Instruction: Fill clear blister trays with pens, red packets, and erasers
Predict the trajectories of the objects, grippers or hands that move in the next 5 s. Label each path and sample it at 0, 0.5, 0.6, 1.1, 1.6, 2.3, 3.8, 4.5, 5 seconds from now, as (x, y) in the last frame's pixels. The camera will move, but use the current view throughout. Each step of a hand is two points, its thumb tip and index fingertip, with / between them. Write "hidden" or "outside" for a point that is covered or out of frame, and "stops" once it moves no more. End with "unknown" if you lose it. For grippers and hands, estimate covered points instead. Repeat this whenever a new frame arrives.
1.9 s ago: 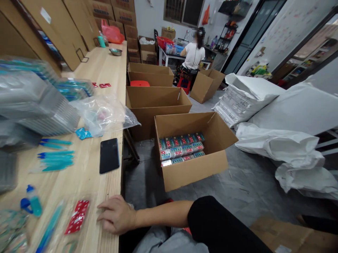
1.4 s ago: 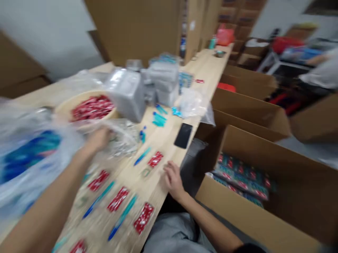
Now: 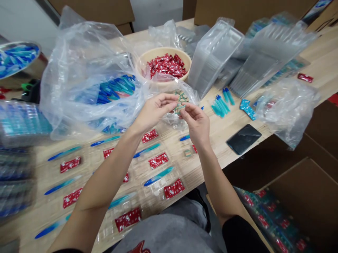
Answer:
small green and beige eraser: (181, 107) (181, 107) (182, 107) (182, 107) (184, 109) (183, 106) (176, 135) (138, 170) (138, 169)
left hand: (176, 106)/(178, 99) (177, 104)/(176, 94) (179, 105)/(177, 94) (178, 105)/(176, 92) (181, 108)/(180, 92) (179, 107)/(175, 96) (133, 131)/(128, 117) (90, 183)/(91, 176) (89, 185)/(91, 178)
right hand: (179, 109)/(179, 105) (182, 109)/(185, 107) (183, 109)/(186, 108) (183, 107)/(185, 107) (185, 109)/(186, 107) (189, 107)/(188, 106) (175, 140)/(175, 133) (142, 167)/(140, 168) (140, 167)/(140, 169)

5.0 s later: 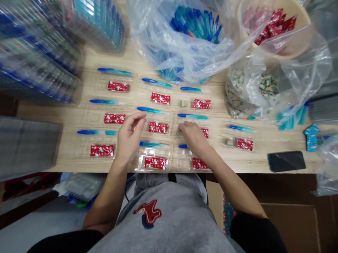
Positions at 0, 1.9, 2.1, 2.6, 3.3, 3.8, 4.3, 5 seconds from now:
small green and beige eraser: hidden hidden (281, 77) (309, 87) (301, 88) (303, 88) (304, 86) (319, 86)
left hand: (143, 120)/(144, 114) (168, 124)/(172, 123) (184, 119)/(187, 117) (303, 85)/(298, 87) (303, 83)/(297, 84) (314, 82)/(299, 84) (306, 81)/(302, 84) (323, 82)/(305, 82)
right hand: (182, 130)/(177, 132) (259, 80)/(261, 76) (274, 78)/(281, 78) (313, 93)/(304, 85) (298, 91)/(302, 88) (300, 92)/(307, 88) (303, 91)/(308, 88) (311, 93)/(321, 82)

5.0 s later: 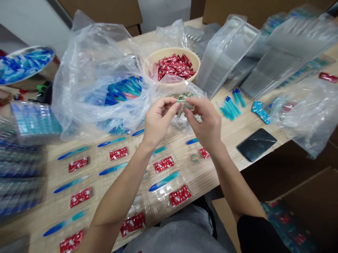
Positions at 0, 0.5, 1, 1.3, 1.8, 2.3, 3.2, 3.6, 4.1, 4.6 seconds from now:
small green and beige eraser: (185, 104) (184, 100) (183, 102) (182, 104) (163, 104) (173, 109) (178, 105) (186, 102) (157, 207) (157, 206)
left hand: (182, 102)/(179, 104) (179, 99)/(178, 100) (183, 104)/(182, 104) (183, 109)/(180, 104) (164, 106)/(162, 103) (174, 111)/(172, 108) (181, 111)/(178, 104) (174, 113)/(167, 102) (102, 194)/(104, 184) (94, 209)/(97, 198)
right hand: (186, 109)/(180, 104) (191, 105)/(188, 101) (186, 109)/(182, 93) (184, 108)/(178, 86) (181, 113)/(175, 117) (178, 114)/(168, 112) (179, 107)/(174, 98) (183, 103)/(181, 101) (159, 211)/(156, 210) (158, 204)/(158, 207)

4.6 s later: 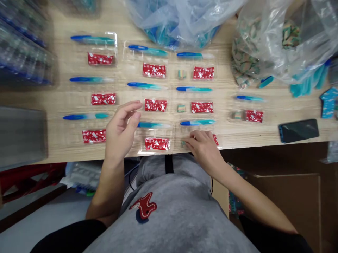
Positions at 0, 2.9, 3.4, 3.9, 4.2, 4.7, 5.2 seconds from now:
small green and beige eraser: hidden hidden hidden hidden hidden (291, 34) outside

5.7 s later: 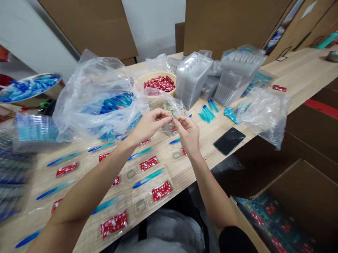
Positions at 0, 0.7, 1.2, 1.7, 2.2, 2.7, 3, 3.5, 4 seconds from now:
small green and beige eraser: (173, 119) (174, 118) (184, 122) (195, 126) (195, 126) (193, 126) (194, 126) (172, 116) (170, 118)
right hand: (173, 118)/(173, 118) (175, 119)/(173, 114) (186, 120)/(188, 117) (195, 127)/(198, 125) (195, 127)/(198, 126) (194, 127)/(197, 125) (195, 127)/(198, 125) (174, 119)/(177, 115) (172, 121)/(174, 117)

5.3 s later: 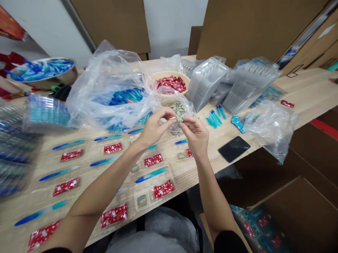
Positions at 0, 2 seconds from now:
small green and beige eraser: (179, 119) (17, 241)
left hand: (176, 120)/(176, 117) (3, 247)/(15, 240)

